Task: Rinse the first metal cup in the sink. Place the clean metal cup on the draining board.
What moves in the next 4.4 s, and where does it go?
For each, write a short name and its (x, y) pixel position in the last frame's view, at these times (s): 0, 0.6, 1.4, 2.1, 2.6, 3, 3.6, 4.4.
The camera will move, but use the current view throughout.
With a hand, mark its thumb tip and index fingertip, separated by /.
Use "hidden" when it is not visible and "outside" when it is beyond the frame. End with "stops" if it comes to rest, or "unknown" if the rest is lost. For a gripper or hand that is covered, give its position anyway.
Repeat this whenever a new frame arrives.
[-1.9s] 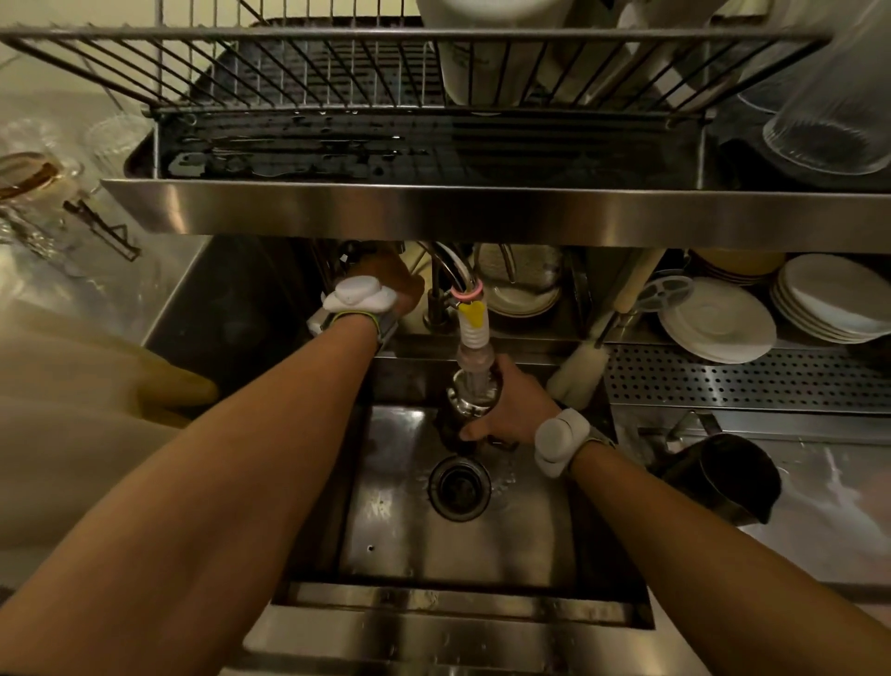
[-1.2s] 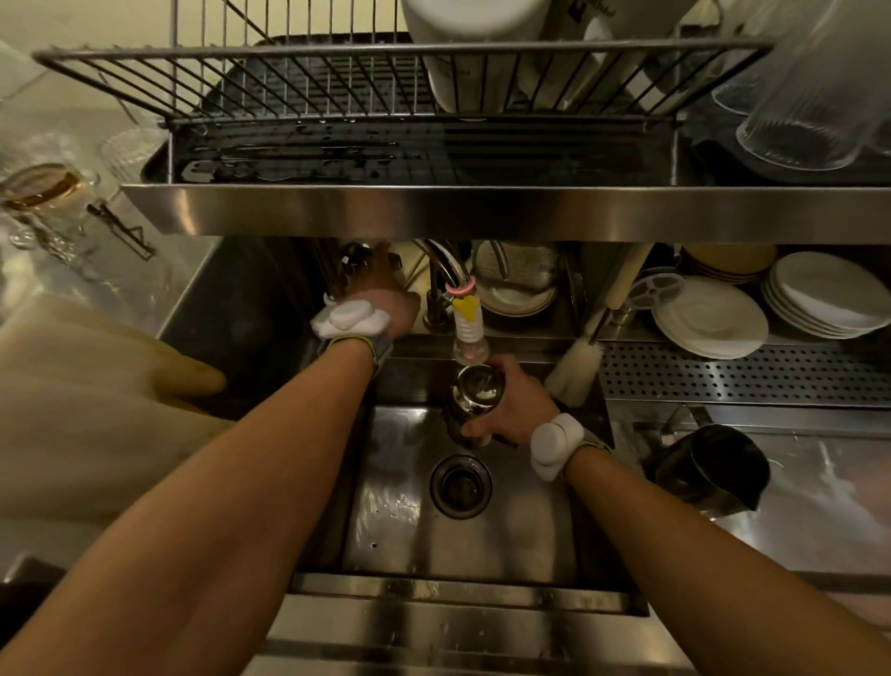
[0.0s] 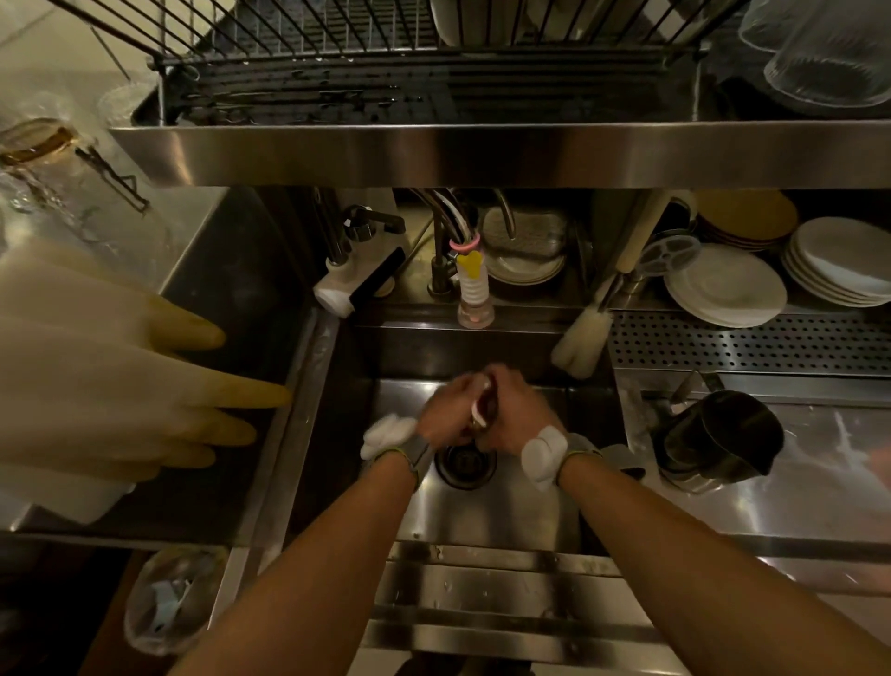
shiny steel pitcher cup: (482, 408) (484, 430) (484, 411) (484, 440) (571, 334) (771, 325) (829, 413) (791, 397)
left hand: (478, 384)/(479, 394) (488, 393)/(493, 412) (483, 355)/(493, 386) (482, 382)/(479, 416) (562, 280)/(545, 314) (849, 237)/(813, 298) outside/(888, 401) (836, 330)/(797, 369)
right hand: (466, 446)/(475, 379) (477, 456)/(481, 398) (480, 439)/(487, 379) (485, 472)/(501, 402) (552, 369)/(562, 314) (775, 324)/(843, 264) (848, 418)/outside (785, 389)/(795, 365)

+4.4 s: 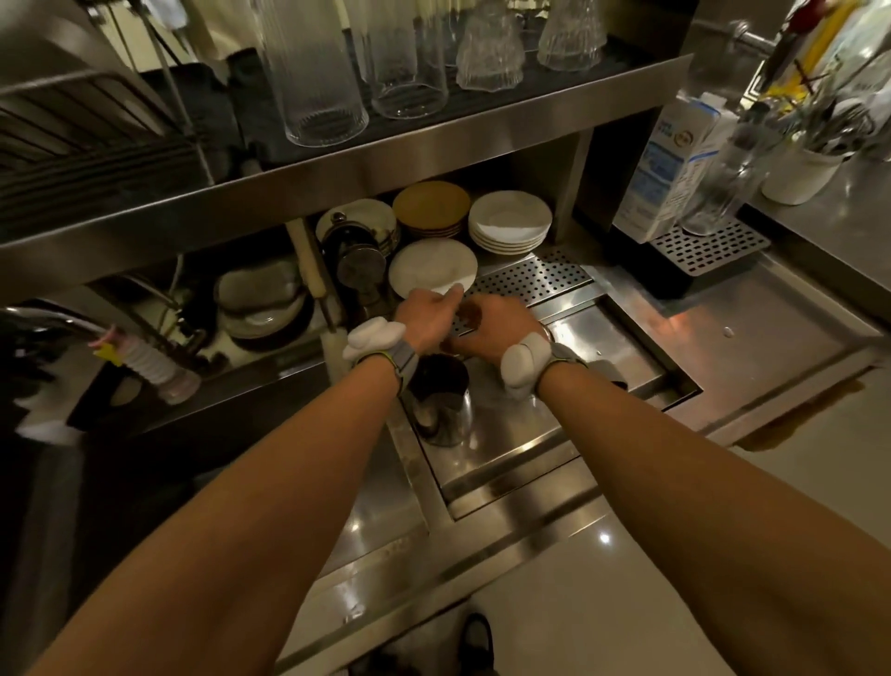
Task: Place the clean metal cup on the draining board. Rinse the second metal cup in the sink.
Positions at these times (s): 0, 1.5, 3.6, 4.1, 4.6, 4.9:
shiny steel pitcher cup: (487, 339) (526, 354) stops
dark steel pitcher cup: (440, 399) (274, 466) (224, 421) (227, 418) (233, 415) (249, 418)
left hand: (460, 284)/(458, 321) (231, 476)/(229, 458) unknown
right hand: (442, 341)/(454, 318) (253, 484)/(242, 436) (199, 450)/(210, 388) (202, 451)/(214, 386) (205, 449)/(221, 380) (217, 451)/(236, 383)

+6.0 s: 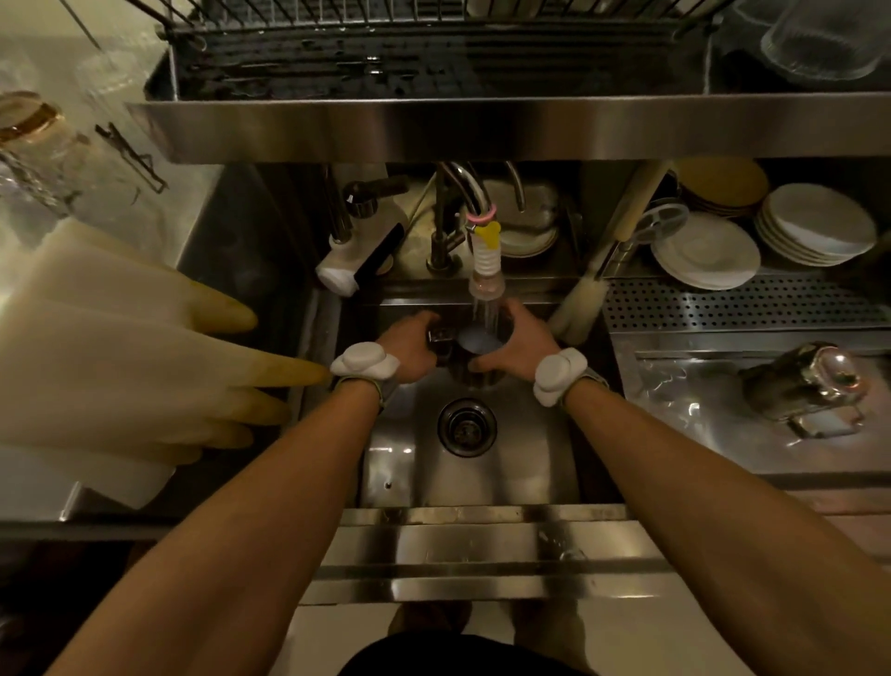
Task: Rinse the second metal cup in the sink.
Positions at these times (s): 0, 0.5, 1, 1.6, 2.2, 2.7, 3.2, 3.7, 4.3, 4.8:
dark steel pitcher cup: (476, 348) (480, 347) (461, 368) (443, 367) (442, 353) (481, 347) (497, 348) (482, 348) stops
left hand: (439, 354)/(438, 318) (429, 369)/(425, 324) (452, 358)/(444, 364) (464, 348)/(441, 349) (464, 342)/(443, 339) (460, 341)/(457, 349) (422, 331)/(422, 337) (410, 334)/(409, 339) (408, 338)/(414, 337) (451, 327)/(447, 354)
right hand: (468, 368)/(489, 309) (470, 367)/(482, 309) (484, 386)/(504, 319) (501, 378)/(513, 342) (504, 374)/(515, 342) (493, 384)/(507, 310) (482, 372)/(501, 310) (474, 371)/(485, 307) (476, 373)/(483, 308) (469, 368)/(490, 310)

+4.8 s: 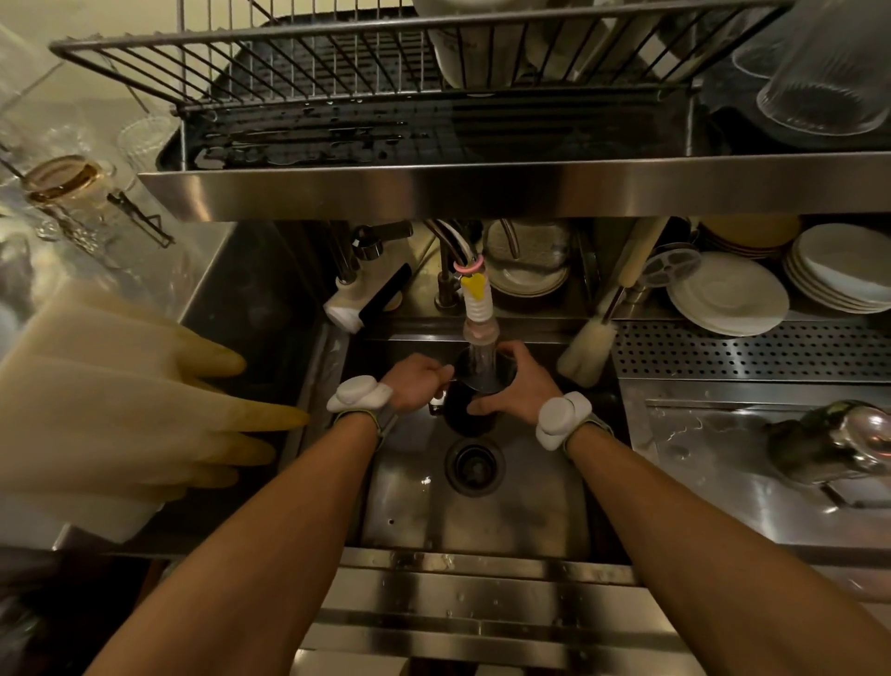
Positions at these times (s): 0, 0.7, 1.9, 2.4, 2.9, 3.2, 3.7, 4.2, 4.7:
dark steel pitcher cup: (477, 390) (441, 396) (454, 384) (480, 394) (473, 385) (477, 385) (497, 381) (488, 401) (482, 391)
left hand: (451, 366)/(444, 394) (453, 373)/(435, 391) (457, 367)/(438, 380) (428, 351)/(425, 372) (421, 363)/(419, 369) (424, 365)/(425, 368) (411, 368)/(429, 367) (405, 368)/(423, 367) (421, 380)/(434, 370)
right hand: (466, 409)/(492, 348) (495, 416)/(518, 353) (508, 420)/(521, 358) (471, 422)/(487, 357) (467, 421)/(479, 353) (471, 419)/(482, 353) (484, 408)/(504, 347) (482, 423)/(492, 359) (474, 419)/(489, 352)

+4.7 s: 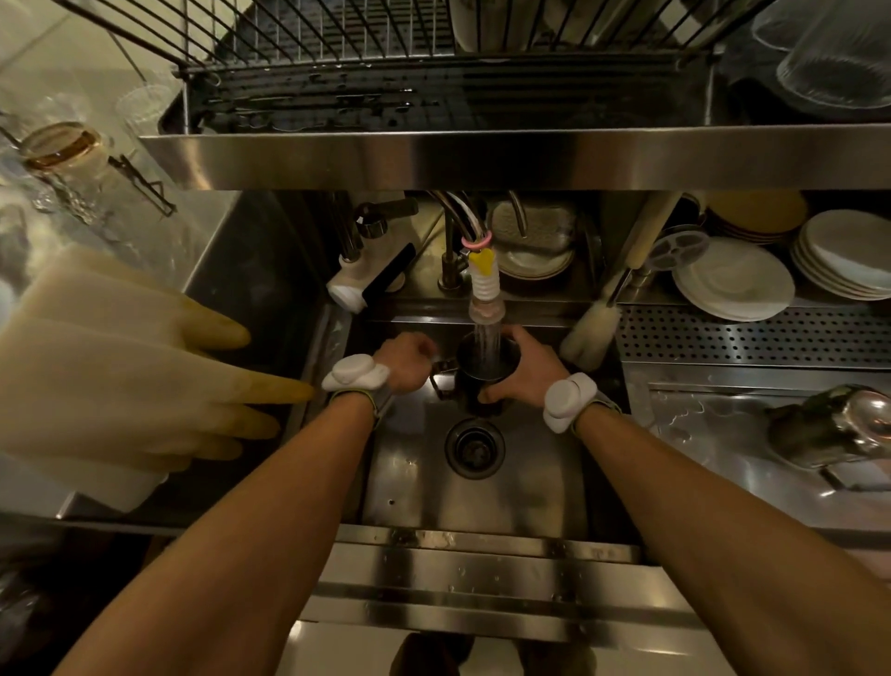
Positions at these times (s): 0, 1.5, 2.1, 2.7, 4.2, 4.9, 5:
dark steel pitcher cup: (486, 372) (440, 363) (480, 368) (481, 362) (478, 369) (468, 384) (453, 385)
left hand: (425, 360)/(437, 351) (462, 355)/(442, 348) (455, 348)/(453, 362) (428, 337)/(424, 350) (427, 335)/(426, 353) (471, 361)/(464, 382) (466, 362)/(454, 383)
right hand: (478, 399)/(493, 333) (507, 390)/(525, 356) (506, 410)/(531, 344) (467, 395)/(493, 335) (469, 396)/(490, 337) (495, 409)/(517, 347) (499, 402)/(520, 347)

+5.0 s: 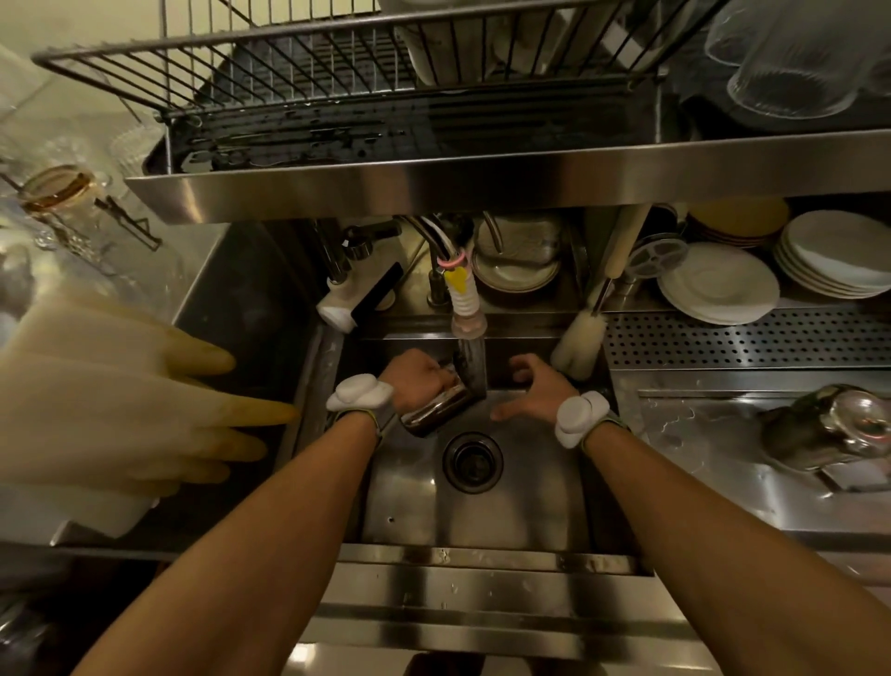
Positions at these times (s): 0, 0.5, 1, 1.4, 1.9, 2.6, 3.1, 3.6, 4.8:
dark steel pitcher cup: (441, 400) (422, 389) (435, 381) (483, 390) (476, 390) (472, 389) (474, 394) (479, 384) (467, 377)
left hand: (453, 376)/(442, 398) (447, 380)/(426, 375) (450, 370)/(430, 379) (455, 357)/(461, 369) (434, 357)/(442, 381) (447, 361)/(454, 380) (461, 357)/(475, 384) (491, 357)/(457, 374) (420, 349)/(433, 373)
right hand: (489, 415)/(509, 360) (495, 401)/(511, 369) (492, 399)/(507, 371) (464, 417)/(488, 374) (469, 381)/(481, 387) (459, 384)/(479, 381) (476, 372)/(469, 387) (493, 353)/(481, 375) (448, 388)/(487, 358)

